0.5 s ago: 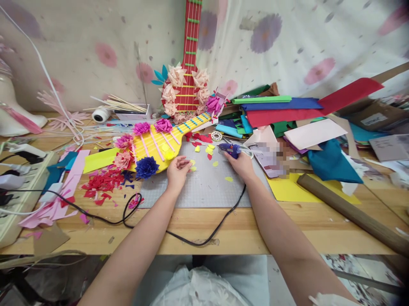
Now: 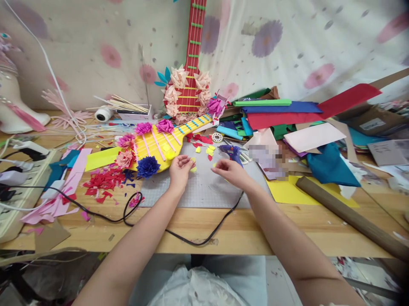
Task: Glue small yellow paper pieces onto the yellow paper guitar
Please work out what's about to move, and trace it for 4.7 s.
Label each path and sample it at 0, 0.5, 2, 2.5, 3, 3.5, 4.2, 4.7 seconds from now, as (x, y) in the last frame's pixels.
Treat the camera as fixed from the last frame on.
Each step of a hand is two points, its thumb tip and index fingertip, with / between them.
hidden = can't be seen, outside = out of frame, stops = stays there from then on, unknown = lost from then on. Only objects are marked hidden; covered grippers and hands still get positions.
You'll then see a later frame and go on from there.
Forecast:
small yellow paper piece: (193, 160) (194, 159) (174, 149) (173, 148) (174, 150) stops
small yellow paper piece: (216, 165) (216, 165) (216, 165) (216, 165) (216, 165) (216, 165) (214, 162) (204, 161)
left hand: (195, 160)/(187, 157) (193, 157)/(186, 157) (172, 156)/(174, 158) (170, 156)/(172, 157) (170, 155)/(171, 156) (171, 155)/(173, 155) (199, 169)/(206, 166) (202, 168)/(199, 162)
right hand: (213, 169)/(219, 172) (195, 157)/(197, 157) (180, 153)/(175, 146) (175, 153)/(172, 148) (180, 157)/(174, 150) (179, 158)/(174, 149) (221, 167)/(210, 161) (204, 163)/(206, 157)

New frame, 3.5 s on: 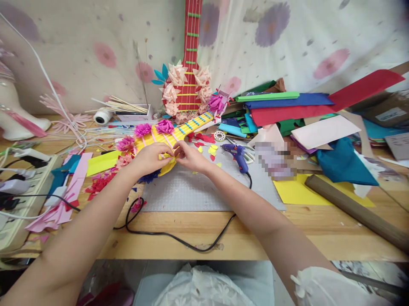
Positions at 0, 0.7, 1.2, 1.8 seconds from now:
small yellow paper piece: (219, 165) (216, 163) (206, 162) (201, 168)
left hand: (171, 158)/(173, 158) (201, 171)/(208, 167) (204, 169)/(200, 164) (206, 171)/(200, 171)
right hand: (180, 160)/(174, 151) (224, 167)/(213, 162) (205, 165)/(208, 158) (202, 167)/(204, 161)

